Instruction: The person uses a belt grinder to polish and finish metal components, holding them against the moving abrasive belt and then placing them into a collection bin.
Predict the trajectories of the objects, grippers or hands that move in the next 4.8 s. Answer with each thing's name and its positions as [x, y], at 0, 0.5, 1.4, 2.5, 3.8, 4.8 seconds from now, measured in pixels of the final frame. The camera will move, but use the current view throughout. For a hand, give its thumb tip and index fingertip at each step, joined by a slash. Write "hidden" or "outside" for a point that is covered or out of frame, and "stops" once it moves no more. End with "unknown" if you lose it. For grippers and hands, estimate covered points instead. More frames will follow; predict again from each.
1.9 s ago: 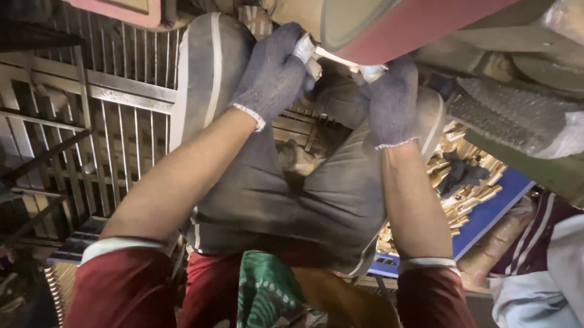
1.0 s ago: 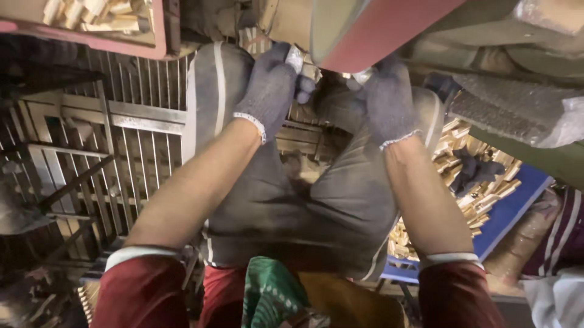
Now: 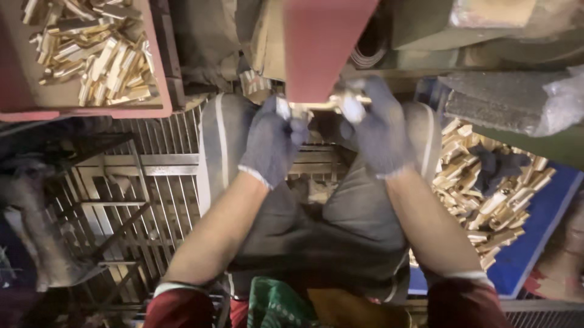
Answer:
brass handle-shaped part with a hole: [324, 105] [327, 100] [326, 109] [317, 106] [328, 111] [322, 293]
left hand: [289, 114]/[293, 95] [294, 102]/[297, 92] [290, 111]/[294, 97] [277, 114]/[281, 89] [279, 117]/[295, 102] [304, 266]/[330, 241]
right hand: [351, 97]/[349, 87] [342, 92]/[343, 90] [345, 103]/[344, 90] [340, 89]/[332, 78] [339, 124]/[349, 100] outside/[335, 275]

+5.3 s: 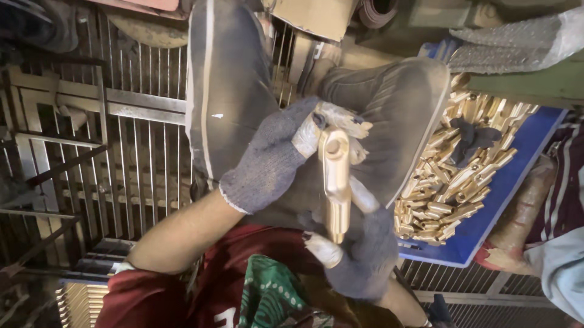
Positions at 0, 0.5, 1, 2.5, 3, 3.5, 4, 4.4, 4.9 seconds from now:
brass handle-shaped part with a hole: [336, 185] [326, 68] [310, 26] [323, 31] [311, 15] [311, 72] [144, 6] hidden hidden
left hand: [320, 136]/[348, 134] [318, 60]/[331, 50] [303, 6]/[313, 19] [314, 19]/[325, 5] [303, 0]/[315, 17] [300, 54]/[315, 54] [176, 23]/outside outside [263, 69]/[261, 37]
right hand: [314, 236]/[350, 184] [320, 87]/[310, 63] [299, 35]/[289, 34] [308, 62]/[299, 45] [306, 17]/[292, 24] [301, 92]/[295, 96] [232, 109]/[235, 101] [223, 82]/[222, 86] [260, 75]/[257, 68]

